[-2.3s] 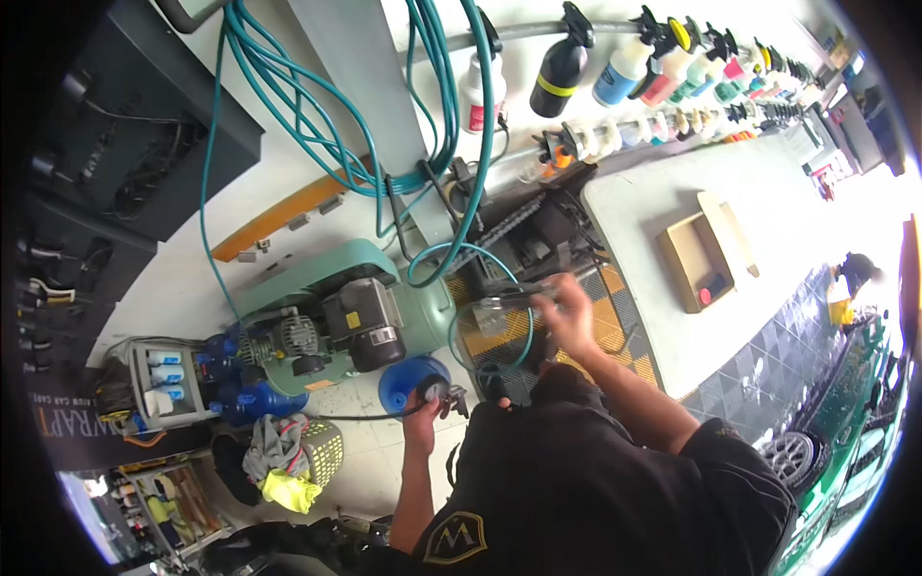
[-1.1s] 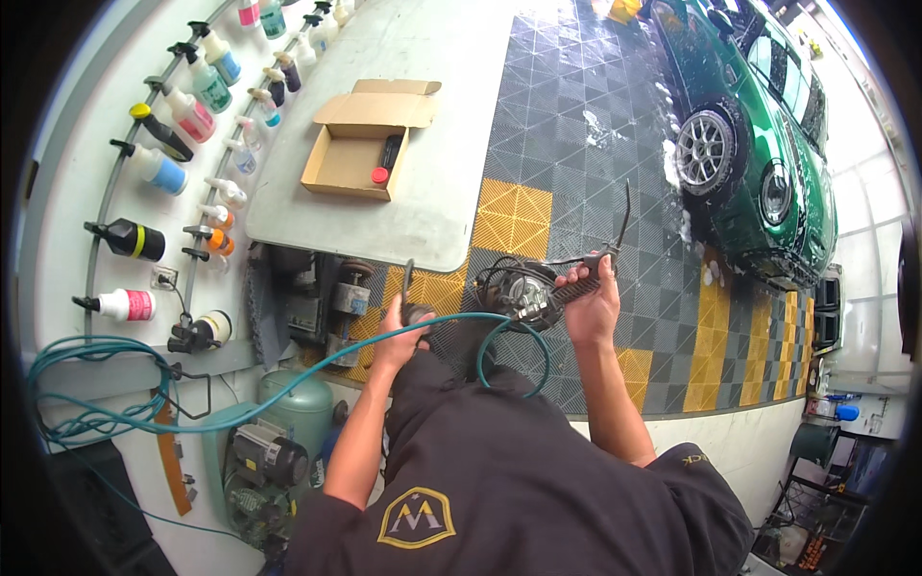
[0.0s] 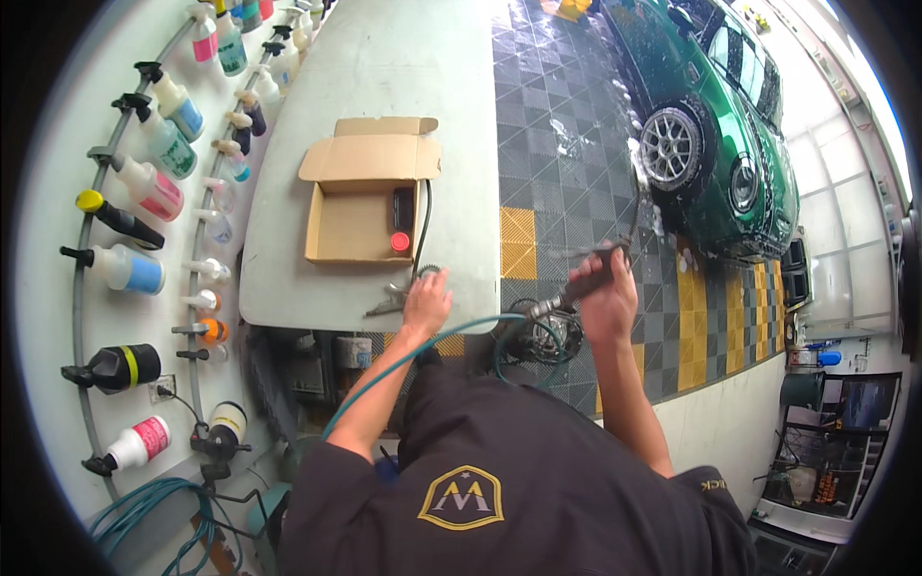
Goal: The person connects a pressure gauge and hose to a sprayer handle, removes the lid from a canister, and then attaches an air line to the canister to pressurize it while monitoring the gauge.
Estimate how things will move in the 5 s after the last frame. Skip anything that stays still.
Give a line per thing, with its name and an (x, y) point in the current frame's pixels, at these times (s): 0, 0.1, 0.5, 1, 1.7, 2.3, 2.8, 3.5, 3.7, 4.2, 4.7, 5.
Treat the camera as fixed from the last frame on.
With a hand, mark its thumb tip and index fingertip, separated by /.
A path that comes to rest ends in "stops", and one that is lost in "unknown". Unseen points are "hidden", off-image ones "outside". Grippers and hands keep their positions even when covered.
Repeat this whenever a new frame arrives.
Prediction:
gray air blow gun: (605, 264) (587, 246) (504, 230) (410, 431) (335, 386) (307, 329) (315, 338) (260, 318) (265, 316) (301, 299) (315, 305) (287, 279)
teal air hose: (475, 321) (468, 314) (467, 316) (428, 385) (399, 351) (300, 420) (432, 333) (423, 338) (427, 343) (440, 326) (446, 322) (436, 315)
left hand: (452, 297)/(445, 272) (469, 343)/(466, 330) (474, 429)/(478, 427) (418, 413)/(415, 391) (307, 364)/(325, 385) (310, 308)/(317, 326) (311, 315)/(319, 329) (255, 300)/(269, 322) (261, 295)/(274, 317) (306, 281)/(312, 300) (322, 286)/(324, 301) (301, 266)/(309, 281)
right hand: (622, 253)/(609, 248) (600, 236)/(592, 233) (497, 227)/(500, 216) (473, 434)/(436, 400) (394, 407)/(395, 386) (364, 364)/(364, 342) (357, 361)/(363, 341) (333, 351)/(350, 344) (334, 349)/(352, 345) (343, 337)/(344, 309) (352, 340)/(355, 305) (341, 308)/(343, 294)

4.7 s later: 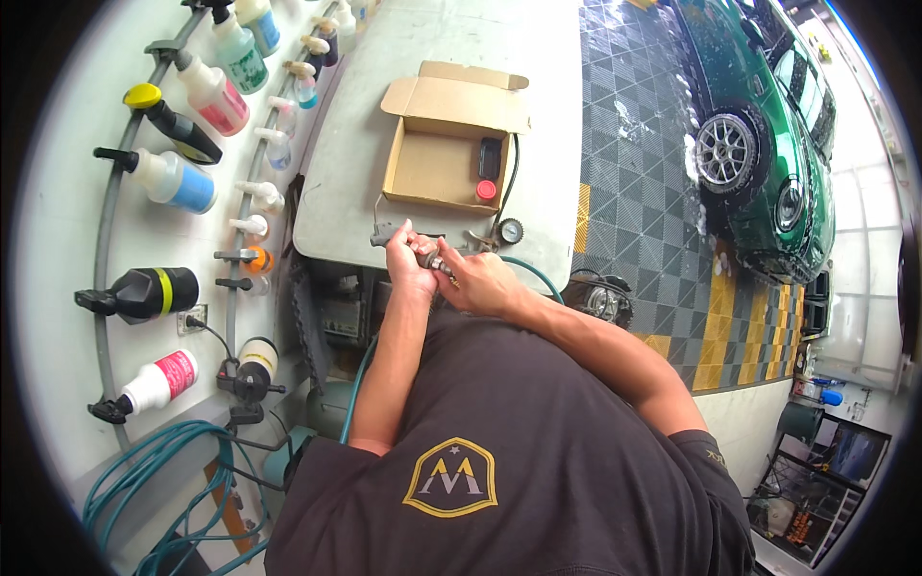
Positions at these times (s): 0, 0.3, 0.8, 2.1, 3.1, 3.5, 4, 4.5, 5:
gray air blow gun: (395, 239) (379, 206) (457, 151) (407, 142) (391, 200) (383, 207) (394, 222) (368, 219) (400, 229)
teal air hose: (542, 275) (545, 265) (486, 315) (555, 228) (543, 243) (519, 209) (488, 199) (477, 197) (377, 323)
left hand: (405, 220)/(406, 237) (398, 193)/(405, 211) (433, 167)/(468, 167) (431, 178)/(448, 166) (415, 193)/(425, 214) (403, 198)/(418, 219) (416, 211)/(431, 229) (360, 193)/(363, 194) (407, 207)/(415, 231)
right hand: (440, 280)/(445, 244) (445, 242)/(443, 229) (449, 164)/(458, 174) (446, 238)/(446, 245) (454, 253)/(454, 241) (445, 251)/(454, 255) (455, 265)/(466, 271) (428, 261)/(448, 246) (451, 279)/(467, 275)

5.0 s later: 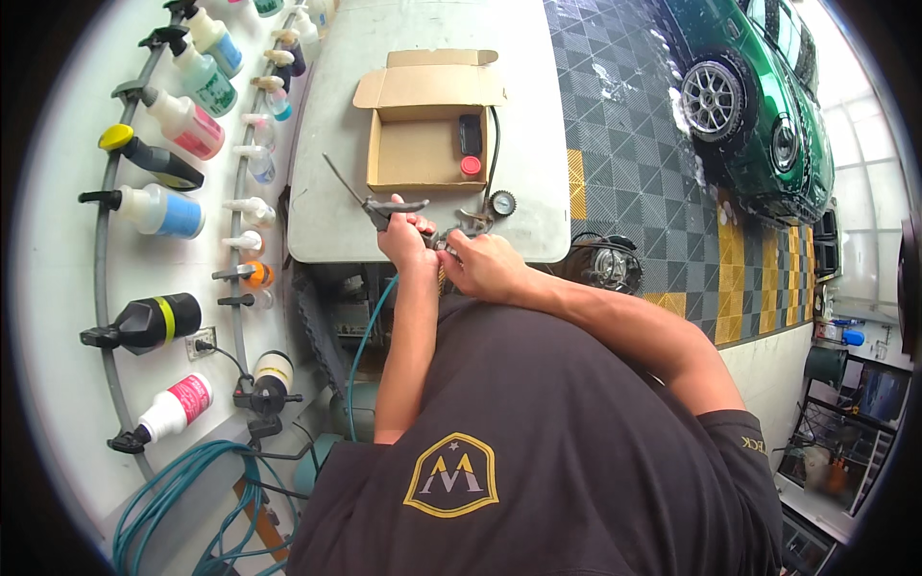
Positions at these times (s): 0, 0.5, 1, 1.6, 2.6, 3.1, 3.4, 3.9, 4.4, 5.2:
gray air blow gun: (386, 217) (377, 209) (416, 183) (448, 169) (421, 155) (418, 159) (421, 171) (411, 158) (385, 141) (385, 141)
teal air hose: (376, 314) (433, 283) (401, 292) (411, 293) (463, 247) (471, 245) (479, 256) (466, 248) (483, 251) (410, 311)
left hand: (390, 194)/(401, 217) (392, 201)/(389, 197) (419, 188)/(442, 193) (459, 191)/(482, 196) (430, 167)/(458, 164) (417, 165)/(438, 168) (434, 173)/(462, 174) (426, 163)/(456, 168) (434, 166)/(457, 175) (452, 285)/(454, 286)
right hand: (444, 258)/(460, 252) (447, 251)/(451, 231) (461, 242)/(464, 252) (472, 200)/(468, 212) (427, 180)/(426, 186) (429, 174)/(424, 190) (439, 182)/(437, 196) (419, 175)/(415, 183) (447, 176)/(441, 197) (466, 246)/(464, 261)

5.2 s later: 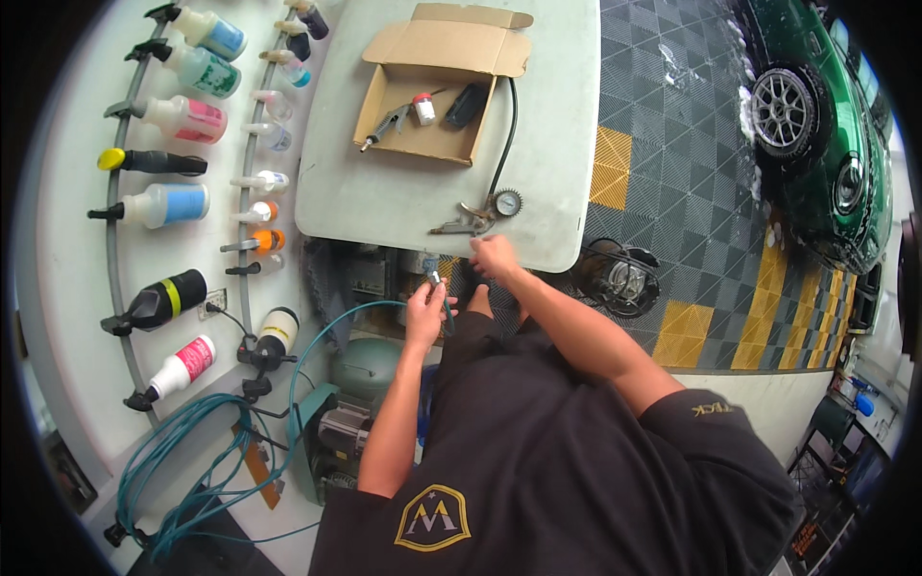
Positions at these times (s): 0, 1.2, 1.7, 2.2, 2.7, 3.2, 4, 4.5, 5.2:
tire inflator with pressure gauge and black hose: (486, 215) (568, 200) (611, 231) (664, 313) (639, 346) (641, 349) (622, 312) (588, 319) (659, 304)
teal air hose: (396, 302) (551, 327) (599, 373) (576, 430) (569, 411) (569, 435) (615, 403) (536, 429) (624, 406)
left hand: (440, 283)/(446, 281) (557, 225)/(547, 202) (644, 272)/(663, 238) (700, 360)/(702, 305) (677, 385)/(671, 327) (679, 391)/(671, 328) (648, 332)/(655, 324) (620, 341)/(629, 317) (663, 359)/(663, 305)
right hand: (468, 239)/(466, 252) (659, 300)/(645, 298) (621, 376)/(614, 368) (648, 416)/(655, 398) (629, 426)/(641, 403) (631, 414)/(646, 390) (628, 391)/(630, 379) (619, 390)/(609, 392) (641, 347)/(647, 325)

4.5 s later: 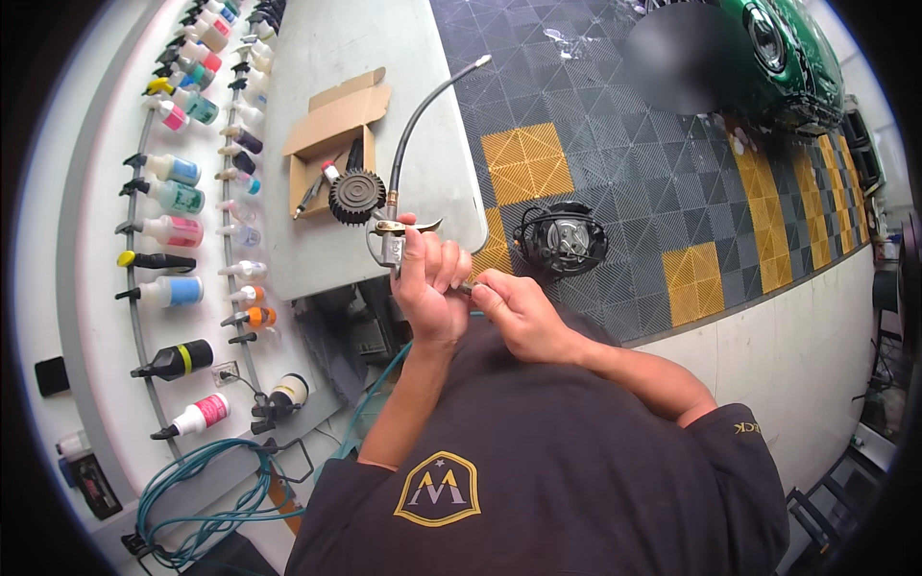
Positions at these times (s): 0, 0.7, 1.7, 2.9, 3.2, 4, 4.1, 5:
tire inflator with pressure gauge and black hose: (390, 235) (498, 207) (515, 250) (642, 407) (703, 364) (694, 294) (692, 295) (692, 303)
teal air hose: (401, 354) (530, 326) (511, 341) (224, 426) (671, 428) (625, 375) (629, 368) (637, 372)
left hand: (406, 233)/(416, 216) (525, 252)/(504, 207) (526, 277)/(552, 264) (574, 206)/(586, 224) (555, 230)/(559, 240) (577, 251)/(580, 242) (577, 250)/(580, 240) (603, 247)/(592, 253)
right hand: (476, 296)/(481, 307) (507, 255)/(509, 234) (520, 309)/(517, 280) (622, 431)/(618, 404) (698, 378)/(688, 365) (694, 300)/(677, 291) (690, 301)/(674, 293) (687, 317)/(676, 308)

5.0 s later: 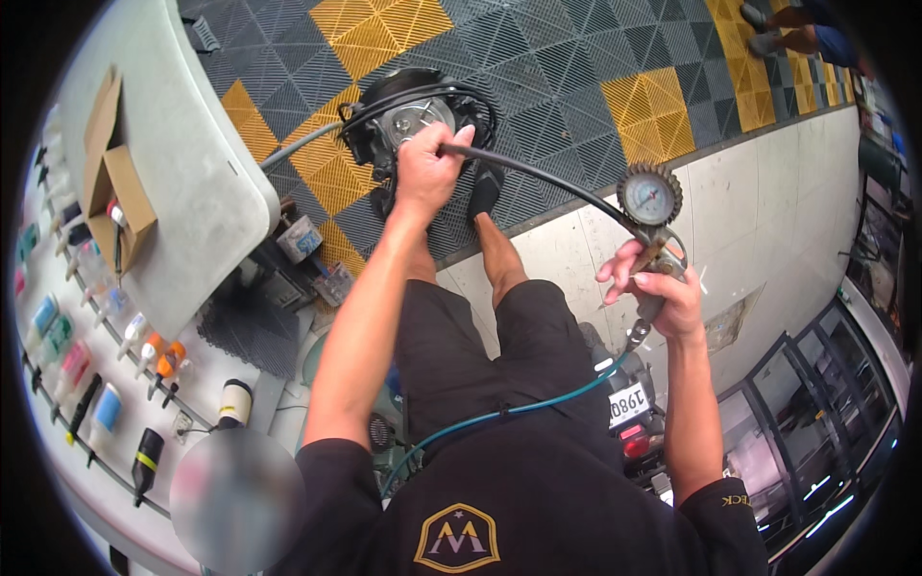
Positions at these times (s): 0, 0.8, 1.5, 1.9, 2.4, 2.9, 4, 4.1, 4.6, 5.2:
tire inflator with pressure gauge and black hose: (654, 242) (660, 190) (604, 188) (702, 262) (292, 178) (191, 183) (143, 193) stops
teal air hose: (540, 405) (544, 393) (536, 365) (535, 392) (362, 467) (243, 366) (259, 371) stops
left hand: (466, 136)/(447, 153) (459, 114)/(448, 139) (427, 119)/(429, 141) (473, 103)/(461, 133) (161, 235)/(163, 244) (167, 275)/(165, 278) (227, 425)/(216, 386) (272, 421)/(273, 394) (245, 414)/(246, 407) (286, 368)/(291, 362)
right hand: (644, 280)/(622, 255) (674, 221)/(640, 189) (601, 212)/(592, 177) (683, 288)/(667, 228) (296, 223)/(296, 205) (191, 185)/(196, 181) (252, 199)/(227, 175) (256, 194)/(232, 171) (266, 191)/(242, 165) (326, 239)/(334, 201)

